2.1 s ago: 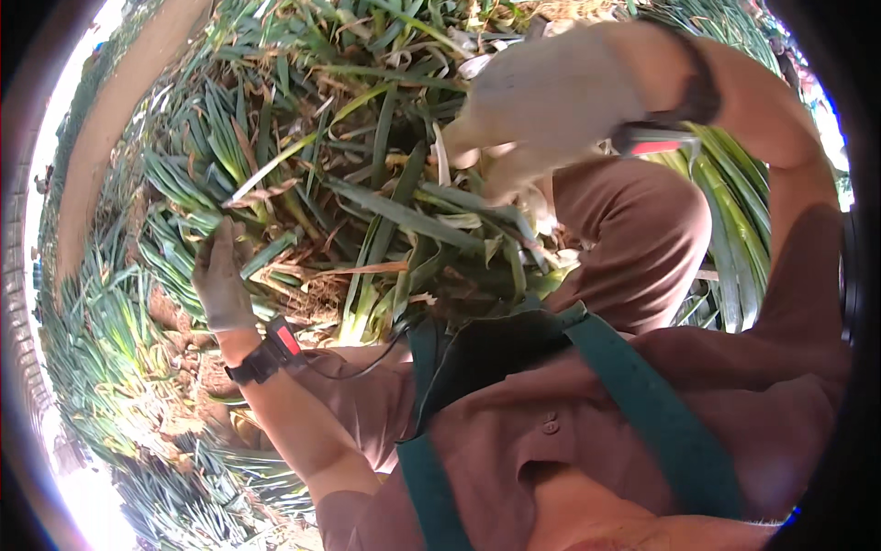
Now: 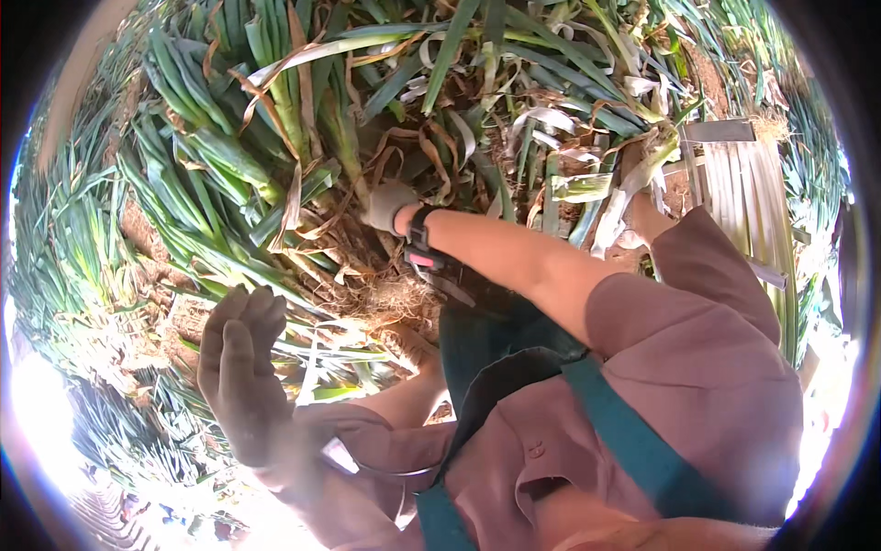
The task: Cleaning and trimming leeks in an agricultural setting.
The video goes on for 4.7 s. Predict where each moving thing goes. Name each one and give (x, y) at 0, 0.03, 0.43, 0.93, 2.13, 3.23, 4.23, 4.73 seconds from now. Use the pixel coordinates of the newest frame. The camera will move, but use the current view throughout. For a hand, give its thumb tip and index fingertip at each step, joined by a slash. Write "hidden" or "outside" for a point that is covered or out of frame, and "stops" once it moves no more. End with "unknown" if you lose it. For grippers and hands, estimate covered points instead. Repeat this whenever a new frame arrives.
long leek with green leaves: (350, 154) (349, 156) (406, 149) (554, 299) (408, 229) (403, 385) (377, 369) (392, 344)
left hand: (226, 326)/(237, 293) (223, 339)/(234, 302) (270, 403)/(270, 372) (458, 307)/(464, 292) (469, 298)/(454, 293) (357, 435)/(316, 374) (252, 427)/(276, 322) (353, 376)/(349, 325)
right hand: (367, 201)/(372, 197) (361, 208)/(367, 204) (424, 207)/(428, 186) (590, 395)/(599, 366) (514, 328)/(524, 273) (510, 413)/(494, 381) (543, 384)/(537, 351) (457, 298)/(453, 258)

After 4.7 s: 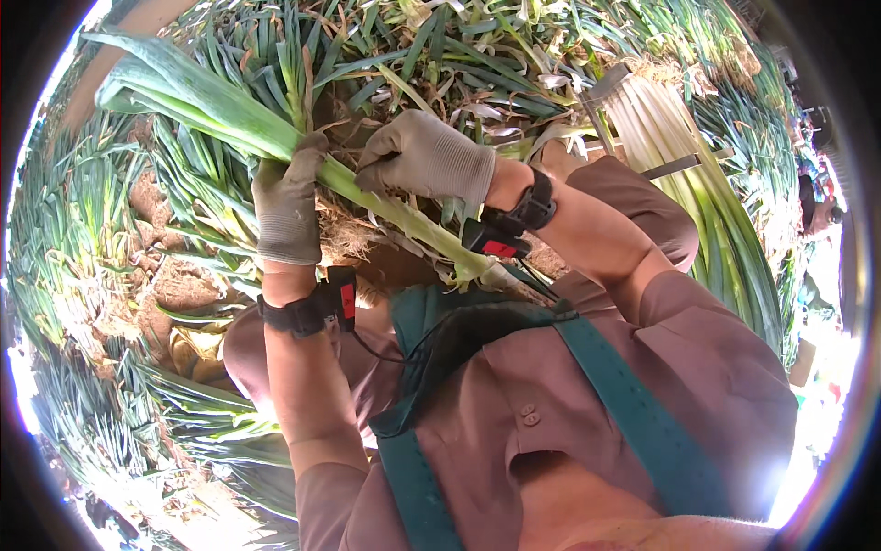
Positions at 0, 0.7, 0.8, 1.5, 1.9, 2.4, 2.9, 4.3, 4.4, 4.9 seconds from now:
long leek with green leaves: (337, 179) (349, 194) (350, 194) (240, 242) (177, 310) (281, 461) hidden hidden hidden hidden
thick leek with green leaves: hidden hidden hidden hidden hidden hidden hidden (365, 166) (370, 167) (351, 194)
left hand: (308, 140)/(314, 135) (301, 154)/(314, 147) (299, 157)/(314, 150) (133, 198)/(142, 203) (132, 317)/(143, 317) (179, 436)/(190, 430) (113, 290)/(122, 248) (352, 158)/(348, 149) (358, 159)/(354, 151) (330, 194)/(329, 176)
right hand: (388, 164)/(388, 145) (513, 216)/(511, 202) (502, 211)/(498, 196) (456, 259)/(445, 245) (619, 277)/(605, 260) (480, 247)/(473, 232) (338, 206)/(345, 203) (427, 226)/(420, 186) (421, 223)/(415, 185) (495, 271)/(484, 229)

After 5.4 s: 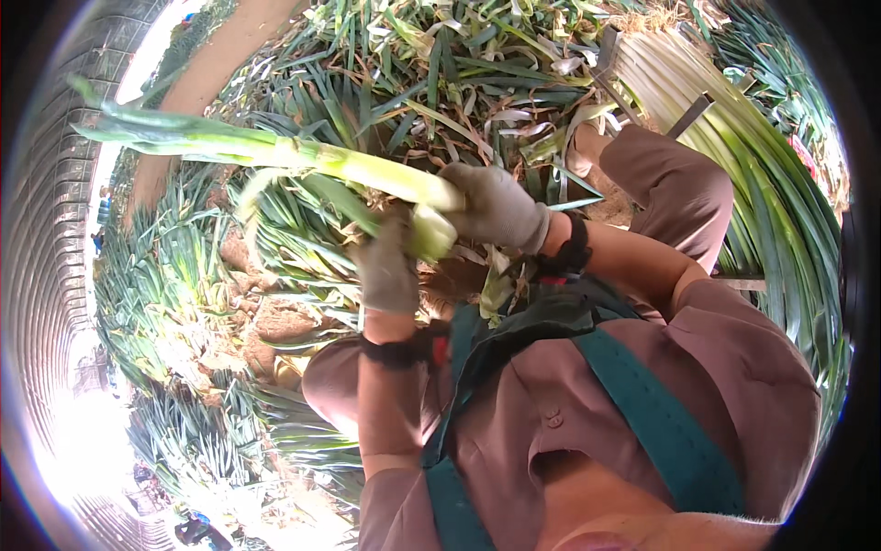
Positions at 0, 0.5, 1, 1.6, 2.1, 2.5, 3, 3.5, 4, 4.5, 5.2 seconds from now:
thick leek with green leaves: (344, 165) (373, 224) (373, 224) (391, 241) (364, 235) (348, 202) (356, 181) (366, 152) (321, 229) (309, 245) (299, 266)
left hand: (402, 225)/(394, 213) (321, 217)/(336, 201) (342, 210)/(330, 195) (343, 224)/(341, 199) (303, 227)/(284, 201) (311, 195)/(282, 175) (321, 184)/(302, 179) (456, 261)/(450, 252) (256, 225)/(253, 202) (262, 247)/(244, 209) (232, 275)/(216, 226)
right hand: (445, 227)/(437, 202) (480, 270)/(474, 248) (368, 213)/(371, 203) (430, 242)/(441, 252) (483, 247)/(488, 244) (435, 245)/(438, 244) (453, 225)/(454, 222) (461, 194)/(465, 193) (461, 255)/(468, 237) (379, 260)/(379, 228) (415, 260)/(394, 257)

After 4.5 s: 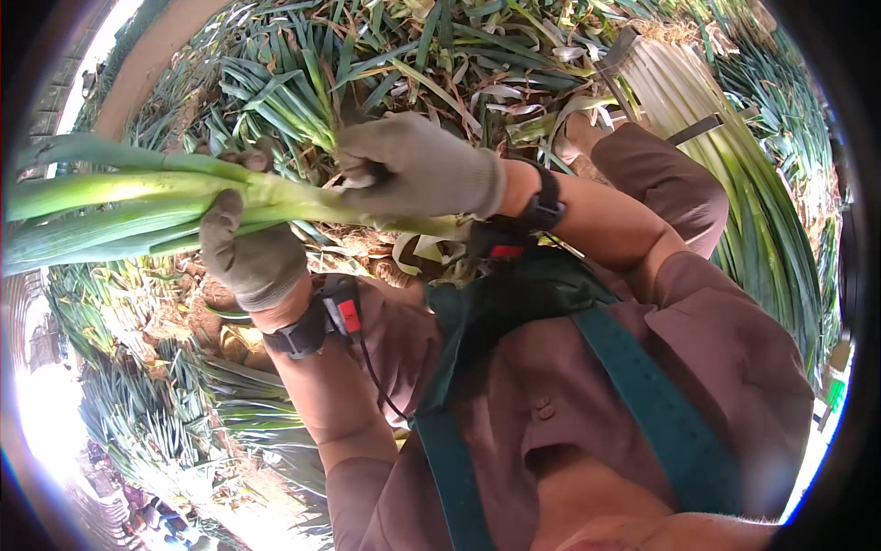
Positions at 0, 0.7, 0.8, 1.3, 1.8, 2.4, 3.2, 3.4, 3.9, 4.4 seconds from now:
thick leek with green leaves: (282, 197) (269, 223) (254, 242) (270, 218) (294, 201) (295, 209) (300, 220) (303, 217) (287, 208) (319, 192)
left hand: (224, 195)/(206, 147) (182, 230)/(168, 168) (173, 250)/(156, 192) (174, 216)/(171, 176) (218, 157)/(237, 140) (199, 178)/(216, 136) (191, 215)/(203, 144) (192, 221)/(206, 144) (172, 180)/(185, 154) (217, 157)/(261, 96)
right hand: (366, 223)/(367, 186) (416, 228)/(392, 222) (469, 229)/(458, 228) (425, 231)/(403, 191) (381, 180)/(377, 133) (374, 211)/(373, 161) (366, 195)/(370, 153) (371, 191)/(376, 153) (427, 193)/(427, 164) (406, 182)/(410, 154)

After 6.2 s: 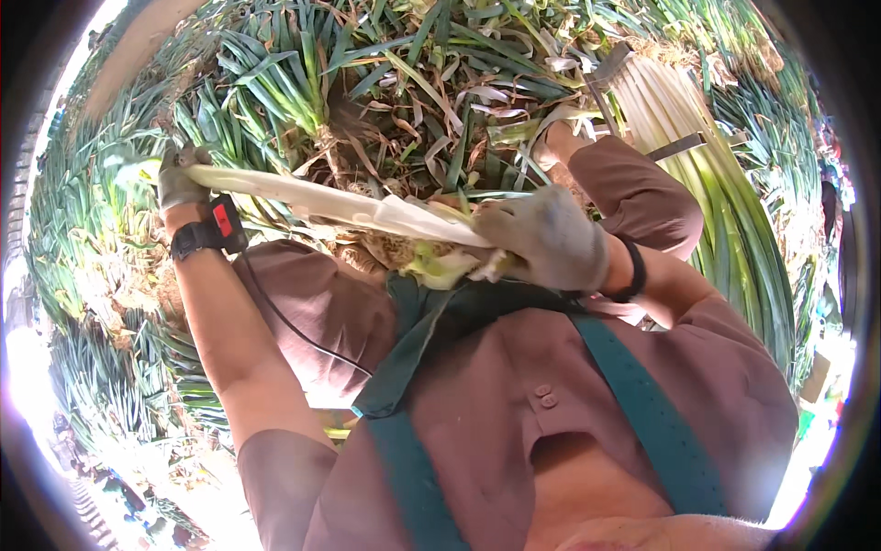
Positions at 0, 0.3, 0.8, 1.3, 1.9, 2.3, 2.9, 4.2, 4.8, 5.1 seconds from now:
thick leek with green leaves: (262, 186) (233, 200) (250, 187) (223, 196) (208, 274) (220, 330) (213, 332) (432, 79) outside (355, 45)
left hand: (160, 148)/(174, 147) (153, 176)/(161, 179) (149, 147)/(157, 134) (145, 196)/(148, 198) (88, 346)/(98, 346) (142, 427)/(135, 409) (133, 409)/(131, 382) (370, 173)/(357, 162) (461, 181)/(438, 142) (249, 55)/(272, 38)
right hand: (469, 264)/(468, 232) (593, 245)/(599, 225) (303, 142)/(282, 117) (507, 241)/(509, 225) (364, 199)/(345, 162) (345, 221)/(346, 206) (368, 118)/(376, 108) (439, 49)/(435, 47) outside (432, 51)/(397, 89)

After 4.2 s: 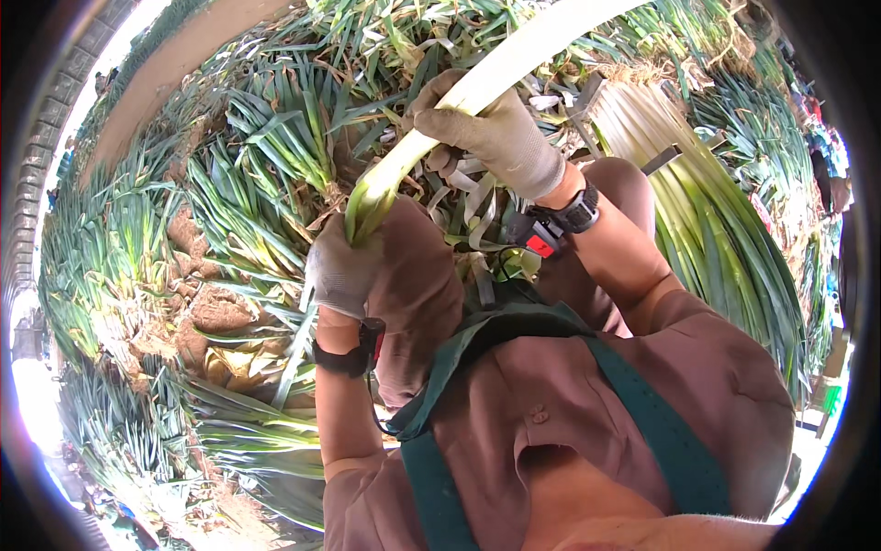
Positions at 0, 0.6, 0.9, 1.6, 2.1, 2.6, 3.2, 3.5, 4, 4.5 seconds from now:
thick leek with green leaves: (420, 141) (407, 53) (353, 118) (325, 194) (349, 188) (324, 215) (312, 222) (299, 202) (314, 131) (296, 172)
left hand: (377, 227)/(365, 217) (453, 227)/(432, 194) (267, 129)/(283, 111) (284, 189)/(283, 163) (302, 207)/(322, 205) (295, 208)/(299, 185) (271, 220)/(295, 185) (244, 185)/(276, 173) (406, 271)/(409, 264) (217, 116)/(236, 114)
right hand: (420, 118)/(417, 115) (484, 21)/(451, 30) (415, 118)/(391, 154) (353, 175)/(341, 192) (385, 179)/(384, 176) (428, 250)/(441, 244) (354, 209)/(350, 215) (400, 241)/(393, 236) (419, 162)/(403, 160) (347, 222)/(327, 201)

